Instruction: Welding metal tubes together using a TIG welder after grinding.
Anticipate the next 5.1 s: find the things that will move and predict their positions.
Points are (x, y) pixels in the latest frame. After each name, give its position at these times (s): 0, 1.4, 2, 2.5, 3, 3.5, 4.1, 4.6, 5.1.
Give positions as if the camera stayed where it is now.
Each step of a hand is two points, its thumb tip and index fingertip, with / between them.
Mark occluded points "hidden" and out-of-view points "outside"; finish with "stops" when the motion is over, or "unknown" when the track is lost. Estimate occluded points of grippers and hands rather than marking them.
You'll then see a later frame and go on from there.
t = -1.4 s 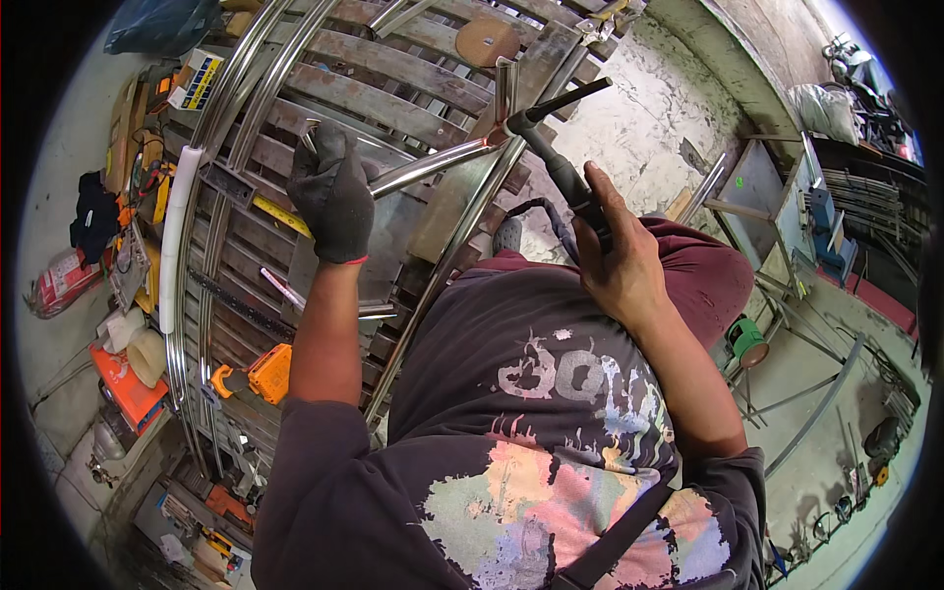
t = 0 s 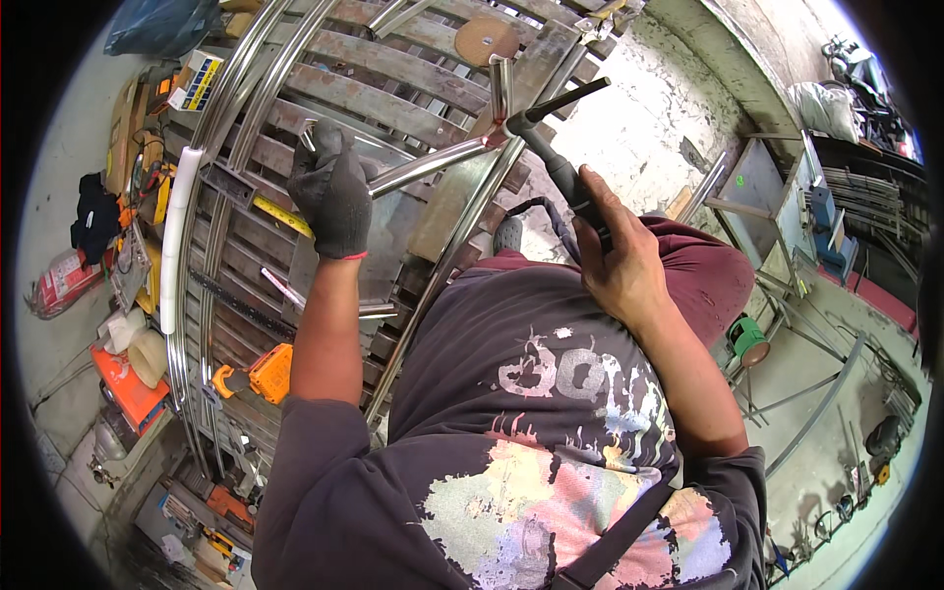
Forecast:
black TIG welding torch: (565, 176) (567, 176) (602, 170) (633, 176) (594, 181) (568, 174) stops
bent stainless steel tube frame: (395, 178) (397, 176) (395, 181) (397, 192) stops
left hand: (330, 125)/(341, 135) (344, 133)/(345, 124) (343, 143)/(348, 140) (326, 168)/(339, 174) (320, 149)/(339, 157) (322, 139)/(342, 152) (326, 140)/(343, 151) (328, 139)/(346, 150) (319, 131)/(342, 150)
right hand: (587, 231)/(588, 171) (584, 226)/(593, 165) (609, 222)/(647, 166) (632, 225)/(672, 179) (610, 233)/(629, 172) (589, 224)/(598, 159) (587, 226)/(591, 159) stops

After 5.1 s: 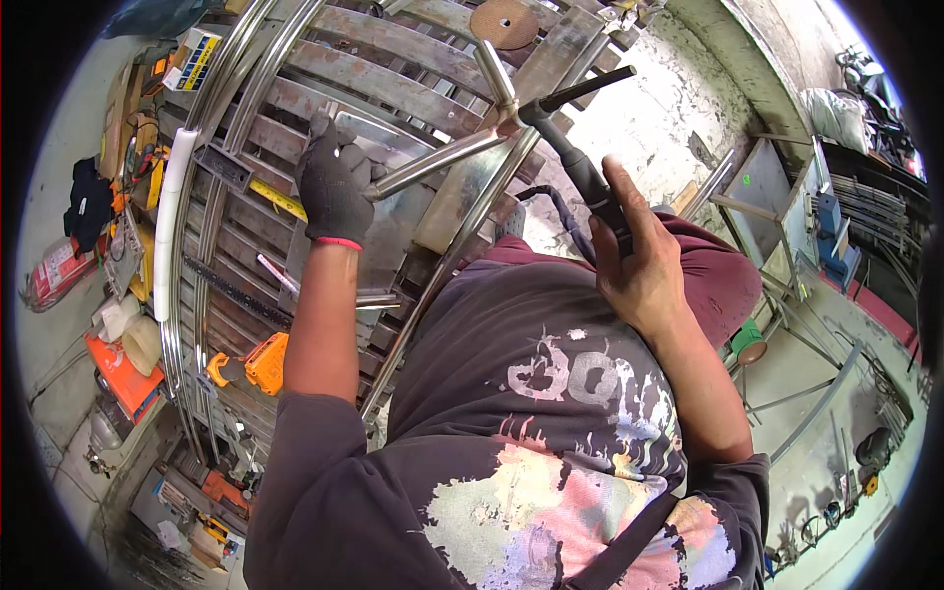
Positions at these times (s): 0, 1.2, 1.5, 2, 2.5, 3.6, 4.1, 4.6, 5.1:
black TIG welding torch: (581, 171) (581, 174) (580, 173) (580, 174) hidden (647, 172) (656, 176) (643, 185) (614, 181)
left hand: (319, 113)/(343, 133) (320, 119)/(346, 134) (320, 119)/(349, 136) (324, 117)/(346, 129) (320, 114)/(343, 132) (329, 126)/(348, 138) (321, 153)/(337, 154) (327, 148)/(348, 151) (343, 150)/(358, 143)
right hand: (601, 225)/(611, 160) (599, 226)/(612, 160) (598, 228)/(610, 163) (598, 228)/(612, 161) (596, 228)/(609, 162) (649, 223)/(695, 175) (654, 227)/(696, 185) (646, 232)/(678, 184) (627, 232)/(652, 173)

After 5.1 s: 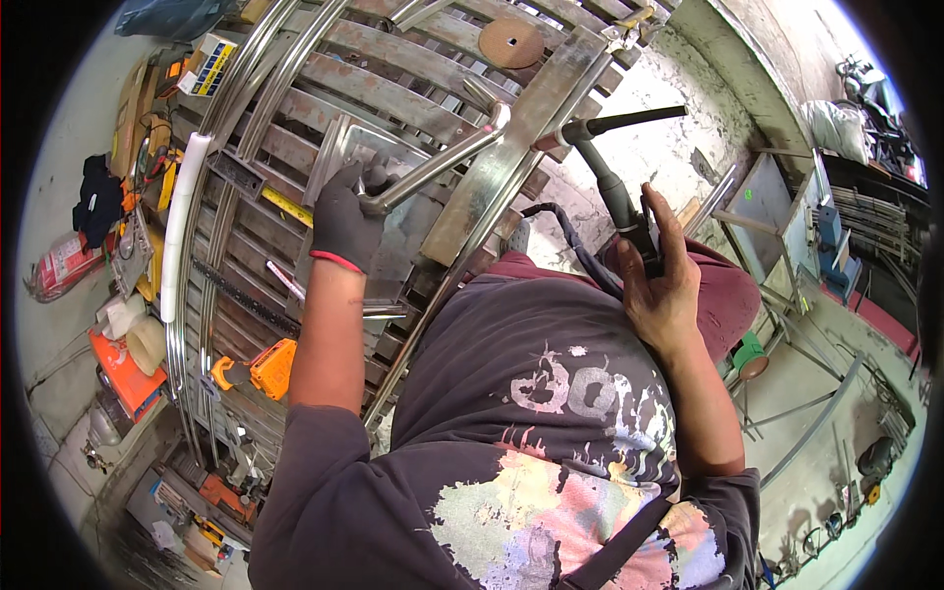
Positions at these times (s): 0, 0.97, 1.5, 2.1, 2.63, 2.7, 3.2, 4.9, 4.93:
black TIG welding torch: (615, 196) (657, 206) (647, 187) (618, 156) (603, 158) (598, 157) (580, 150) stops
bent stainless steel tube frame: (398, 192) (399, 161) (403, 180) (394, 174) (379, 148) (378, 146) (377, 149) stops
left hand: (355, 162)/(369, 155) (442, 147)/(422, 138) (445, 173)/(419, 174) (443, 165)/(418, 159) (430, 144)/(416, 133) (428, 146)/(416, 132) (434, 151)/(433, 114) (434, 148)/(410, 139) (433, 148)/(409, 140)
right hand: (627, 245)/(651, 188) (661, 259)/(693, 207) (657, 246)/(685, 188) (634, 213)/(655, 152) (614, 214)/(637, 158) (611, 213)/(636, 156) (595, 205)/(616, 143) (592, 199)/(601, 138) (592, 196)/(600, 136)

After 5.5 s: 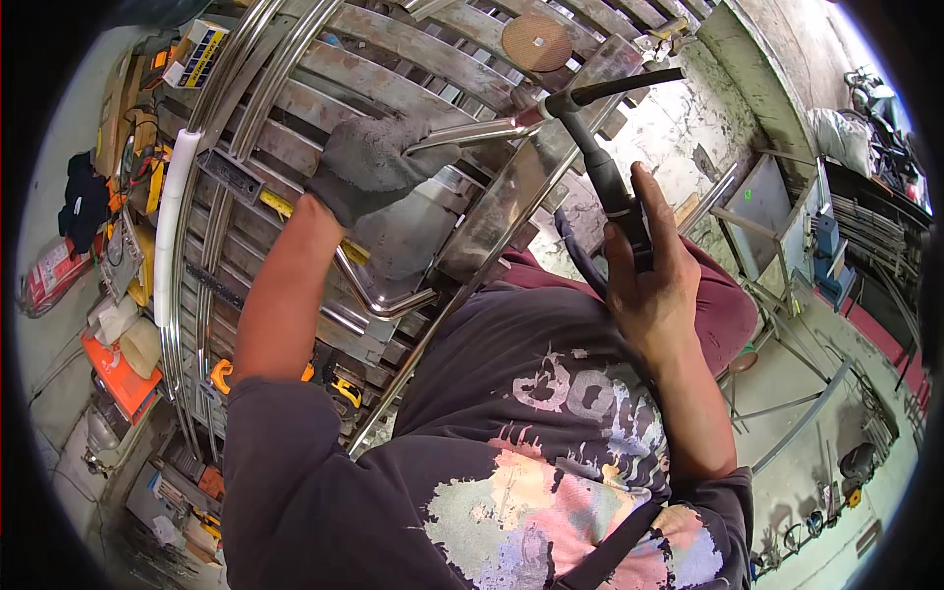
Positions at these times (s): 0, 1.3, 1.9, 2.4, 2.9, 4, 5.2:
left hand: (454, 160)/(447, 122) (451, 152)/(428, 137) stops
right hand: (616, 232)/(638, 168) (613, 236)/(639, 175) (611, 239)/(639, 177) (613, 239)/(640, 179) (611, 239)/(636, 179) (610, 242)/(636, 181) (609, 249)/(632, 188)

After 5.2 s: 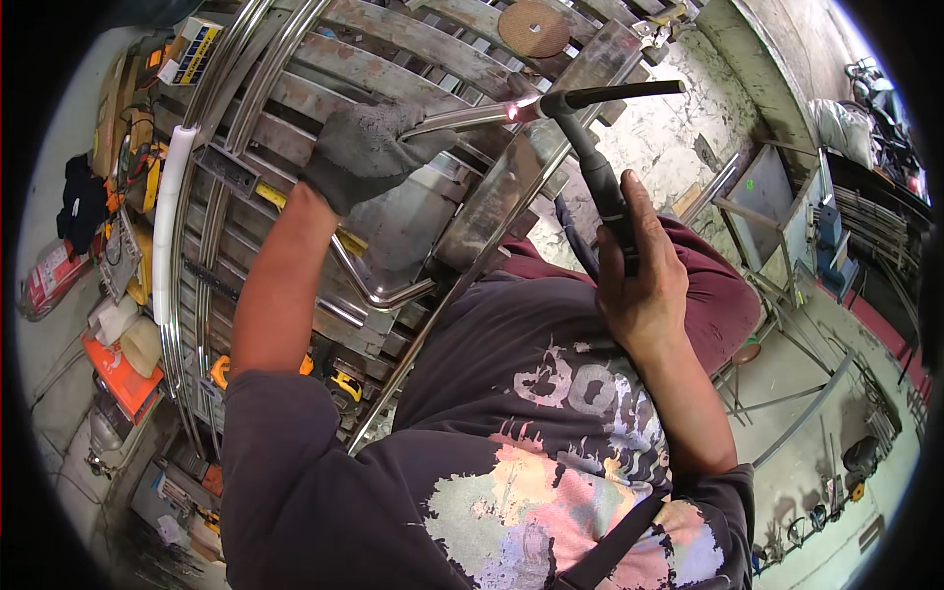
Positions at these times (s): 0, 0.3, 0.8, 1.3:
black TIG welding torch: (599, 176) (629, 172) (638, 154) (641, 139)
bent stainless steel tube frame: (389, 143) (392, 143) (380, 116) (386, 121)
left hand: (446, 139)/(422, 126) (450, 138)/(431, 121) (441, 103)/(429, 93) (430, 106)/(423, 115)
right hand: (610, 236)/(632, 173) (625, 231)/(686, 178) (636, 214)/(677, 161) (645, 201)/(680, 145)

